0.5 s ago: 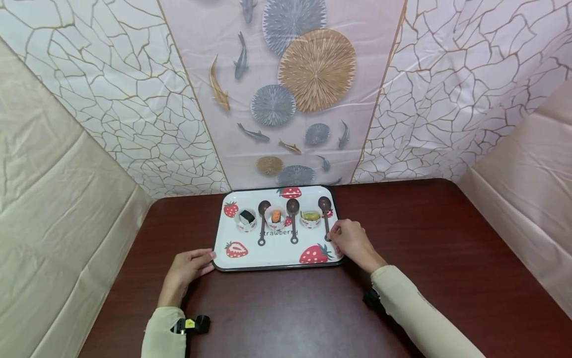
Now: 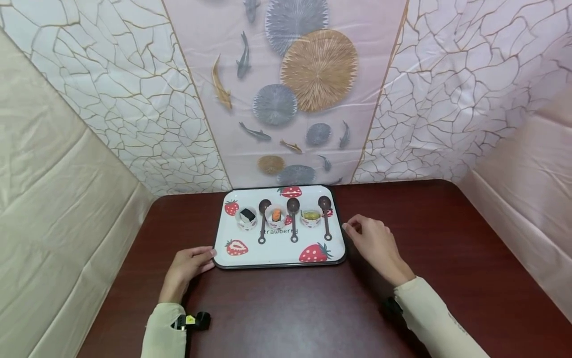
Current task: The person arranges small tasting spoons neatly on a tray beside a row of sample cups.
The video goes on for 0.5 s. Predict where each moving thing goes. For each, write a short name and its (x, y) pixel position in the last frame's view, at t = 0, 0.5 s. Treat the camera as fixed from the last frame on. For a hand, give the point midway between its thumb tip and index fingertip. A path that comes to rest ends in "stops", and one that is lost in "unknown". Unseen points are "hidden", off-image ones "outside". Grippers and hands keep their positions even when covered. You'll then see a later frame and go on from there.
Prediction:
right hand: (350, 225) (373, 226)

